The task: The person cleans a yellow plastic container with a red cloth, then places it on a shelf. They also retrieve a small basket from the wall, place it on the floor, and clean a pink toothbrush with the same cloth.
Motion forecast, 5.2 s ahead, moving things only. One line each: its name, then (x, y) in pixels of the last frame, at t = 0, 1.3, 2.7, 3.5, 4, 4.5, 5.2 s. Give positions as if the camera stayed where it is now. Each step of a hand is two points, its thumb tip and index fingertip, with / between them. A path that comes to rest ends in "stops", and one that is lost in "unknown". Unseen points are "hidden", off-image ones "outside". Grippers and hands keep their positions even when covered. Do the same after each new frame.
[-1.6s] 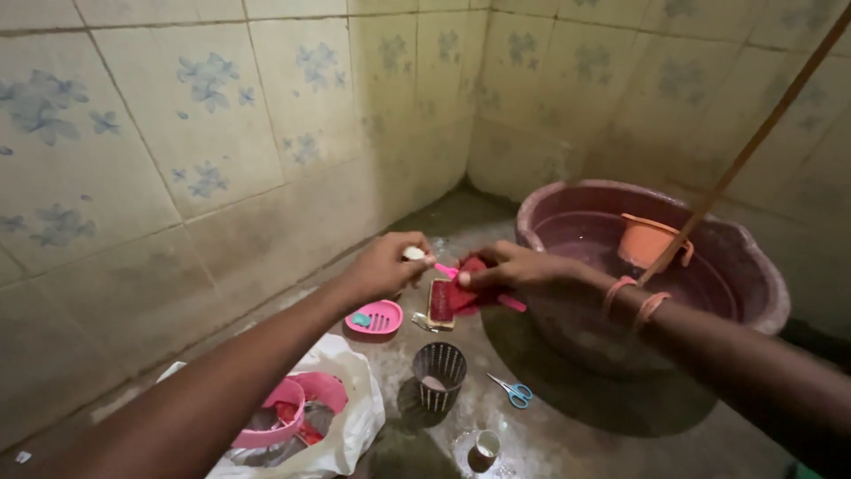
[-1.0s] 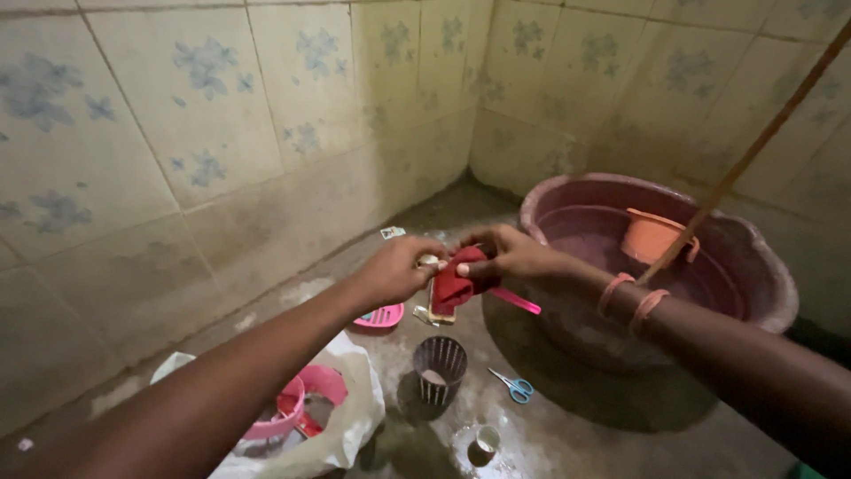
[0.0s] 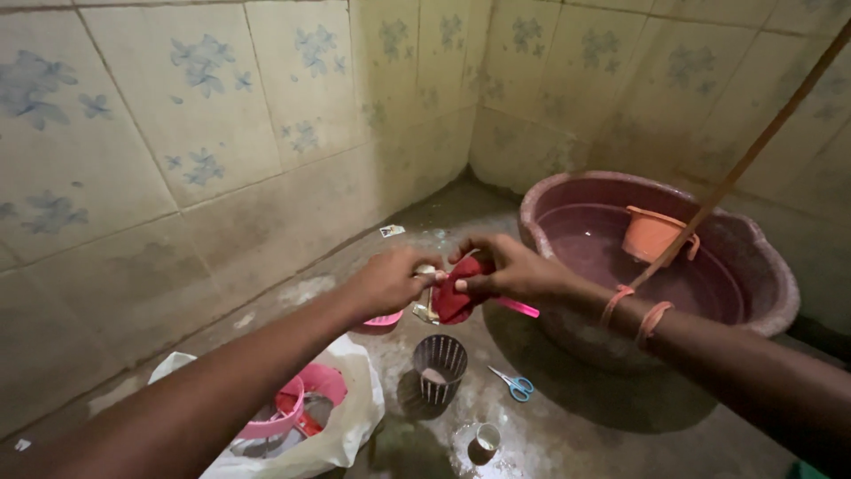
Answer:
pink toothbrush: (479, 290) (480, 279) (454, 281) (463, 271) (429, 254) (463, 266) (450, 252)
red cloth: (461, 287) (463, 276) (457, 294) (448, 272) (475, 273) (466, 274) (473, 241)
left hand: (440, 281)/(441, 273) (446, 267)/(451, 256) (425, 264)/(420, 264) (433, 262)/(436, 257) (394, 251)/(392, 251) (415, 257)/(412, 248) (436, 241)/(436, 273)
right hand: (459, 289)/(451, 265) (466, 272)/(462, 246) (459, 292)/(456, 280) (448, 270)/(446, 240) (476, 273)/(476, 239) (465, 269)/(464, 252) (469, 245)/(488, 232)

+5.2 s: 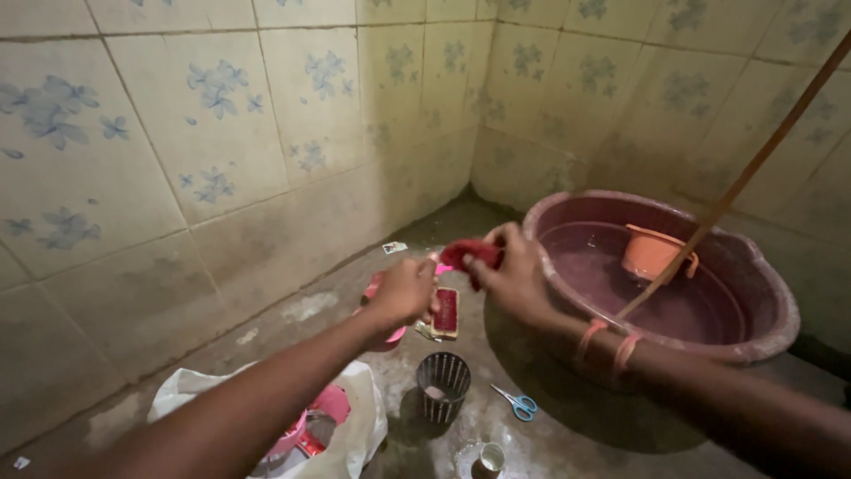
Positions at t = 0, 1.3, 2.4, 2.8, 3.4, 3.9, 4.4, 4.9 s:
pink toothbrush: (448, 266) (459, 252) (455, 252) (451, 256) (453, 255) (457, 257) (453, 267) (482, 256)
red cloth: (471, 255) (510, 235) (506, 237) (466, 249) (471, 243) (452, 253) (457, 262) (443, 268)
right hand: (468, 259)/(486, 246) (502, 234)/(506, 217) (506, 238)/(513, 224) (460, 252)/(464, 236) (472, 247)/(477, 232) (457, 263)/(461, 248) (462, 276)/(463, 260) (447, 288)/(429, 273)

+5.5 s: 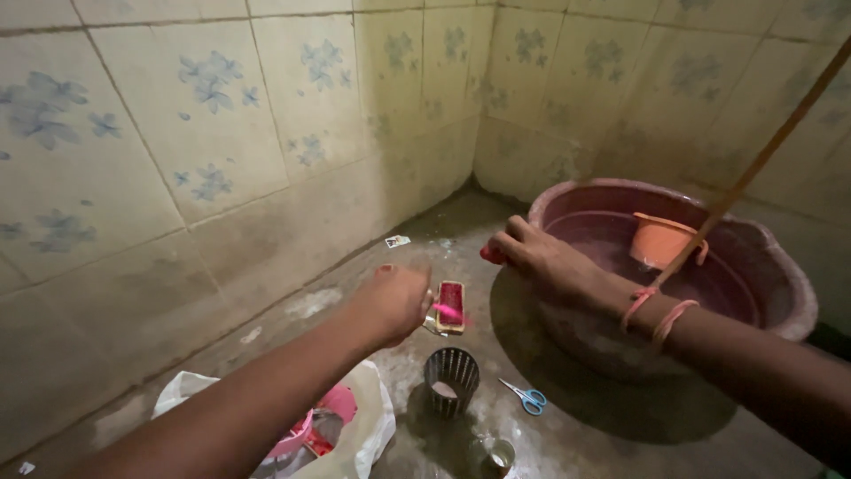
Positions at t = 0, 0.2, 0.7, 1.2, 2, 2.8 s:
pink toothbrush: (439, 309) (436, 335) (429, 353) (409, 357) (370, 374) (345, 390)
red cloth: (492, 253) (482, 262) (461, 283) (457, 296) (437, 302) (437, 310)
left hand: (425, 298)/(418, 287) (419, 318)/(424, 311) (420, 336)/(423, 326) (399, 337)/(402, 324) (381, 396)/(381, 382) (375, 428)/(380, 413)
right hand: (507, 263)/(494, 251) (494, 272)/(487, 260) (475, 291)/(468, 280) (464, 304)/(462, 291) (444, 314)/(440, 305) (454, 321)/(433, 304)

